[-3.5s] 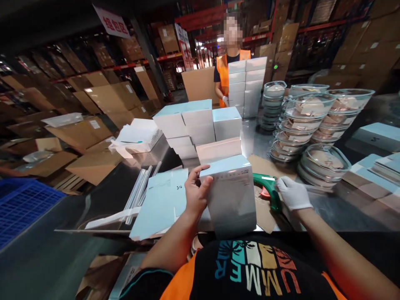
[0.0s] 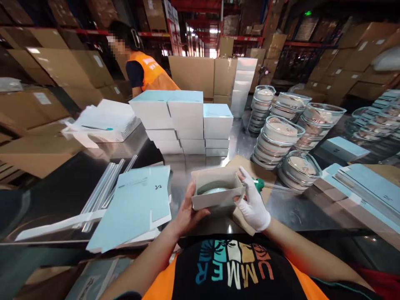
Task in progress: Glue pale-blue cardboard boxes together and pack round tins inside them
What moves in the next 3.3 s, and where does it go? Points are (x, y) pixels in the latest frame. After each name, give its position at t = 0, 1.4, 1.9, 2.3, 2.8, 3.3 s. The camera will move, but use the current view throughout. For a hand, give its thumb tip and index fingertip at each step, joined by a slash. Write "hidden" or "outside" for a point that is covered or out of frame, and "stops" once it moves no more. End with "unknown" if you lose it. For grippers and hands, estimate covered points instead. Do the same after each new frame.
green hot glue gun: (259, 184) (256, 178) (256, 196) (251, 191) (247, 186) (239, 191)
right hand: (234, 195)/(236, 172) (257, 192)/(260, 186) (246, 202)/(251, 202) unknown

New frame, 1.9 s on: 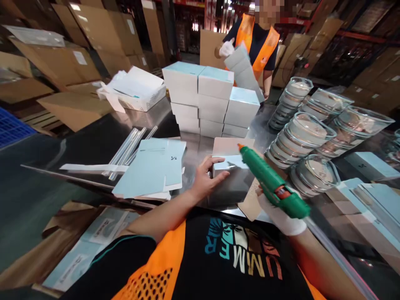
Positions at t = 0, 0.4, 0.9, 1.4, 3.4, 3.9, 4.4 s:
green hot glue gun: (273, 183) (266, 179) (261, 175) (261, 171) stops
pale-blue cardboard box: (229, 172) (231, 175) (226, 179) (230, 173) (251, 87) stops
pale-blue cardboard box: (153, 167) (153, 167) (153, 167) (153, 167) (209, 159) (234, 149) (229, 163)
left hand: (228, 171)/(224, 161) (230, 175)/(225, 164) (215, 163)/(213, 158) (218, 170)/(212, 158) (198, 156)/(206, 156) (223, 164)/(198, 133) (222, 176)/(218, 155)

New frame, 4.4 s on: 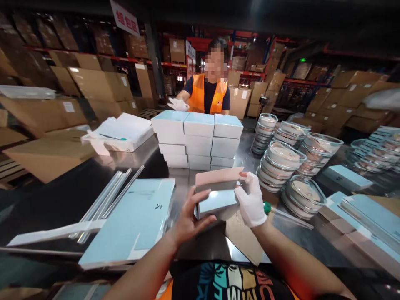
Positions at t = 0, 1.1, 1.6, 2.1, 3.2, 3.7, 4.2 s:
green hot glue gun: (266, 208) (255, 208) (266, 193) (269, 222) stops
pale-blue cardboard box: (218, 199) (217, 194) (224, 213) (232, 214) (211, 168) (224, 207) (222, 210)
round tin with clear lid: (286, 156) (286, 156) (286, 156) (286, 156) (295, 144) (254, 198) (222, 199)
left hand: (213, 216)/(206, 192) (222, 201)/(214, 188) (215, 197)/(208, 187) (221, 200)/(216, 190) (200, 193)/(188, 173) (215, 222)/(205, 198) (215, 218)/(212, 202)
right hand: (235, 182)/(238, 173) (246, 210)/(249, 214) (257, 195)/(255, 202) unknown

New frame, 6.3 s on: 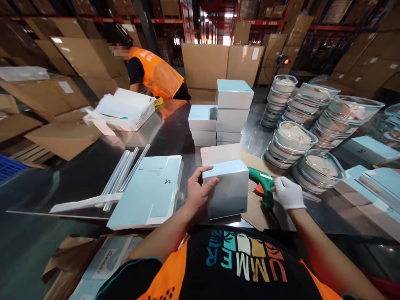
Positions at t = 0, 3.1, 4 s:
green hot glue gun: (263, 182) (280, 187) (280, 187)
pale-blue cardboard box: (149, 190) (238, 188) (225, 194)
left hand: (218, 176)/(212, 169) (228, 197)/(212, 158) (215, 215)/(206, 186)
right hand: (267, 171)/(265, 177) (270, 194)/(240, 178) (269, 203)/(261, 177)

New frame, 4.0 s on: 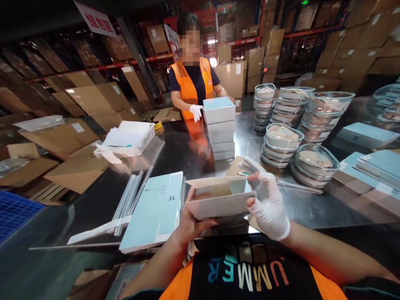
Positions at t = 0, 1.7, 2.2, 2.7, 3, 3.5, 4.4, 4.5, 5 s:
green hot glue gun: (249, 176) (287, 160) (241, 181) (263, 185) (273, 184) stops
pale-blue cardboard box: (220, 200) (211, 191) (221, 183) (222, 194) (233, 195) (227, 184) (266, 128) (264, 140) (237, 193)
round tin with clear lid: (284, 137) (284, 137) (284, 137) (284, 137) (284, 137) (284, 137) (319, 120) (323, 118) (243, 178)
left hand: (213, 221)/(204, 195) (196, 181)/(192, 174) (225, 185)/(215, 174) (209, 176)/(205, 170) (223, 182)/(216, 174) (227, 192)/(228, 176) (260, 152)/(259, 151) (251, 160)/(244, 152) (228, 213)/(218, 195)
right hand: (247, 199)/(245, 178) (270, 183)/(273, 172) (240, 189)/(245, 193) (263, 176)/(268, 186) (247, 172)/(241, 157) (234, 191)/(225, 177) unknown

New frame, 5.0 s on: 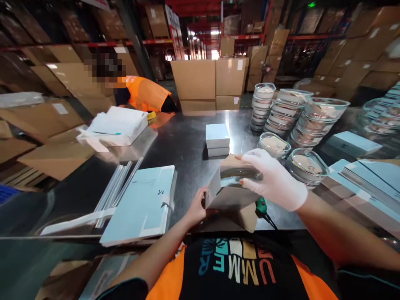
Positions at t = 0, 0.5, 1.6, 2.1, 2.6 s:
green hot glue gun: (261, 205) (261, 205) (246, 174) (251, 172) (258, 171)
pale-blue cardboard box: (229, 192) (213, 189) hidden (210, 184) (213, 189)
left hand: (219, 211)/(210, 192) (203, 195)/(202, 183) unknown
right hand: (243, 175)/(243, 164) (226, 176)/(226, 173) (249, 189)/(256, 183) unknown

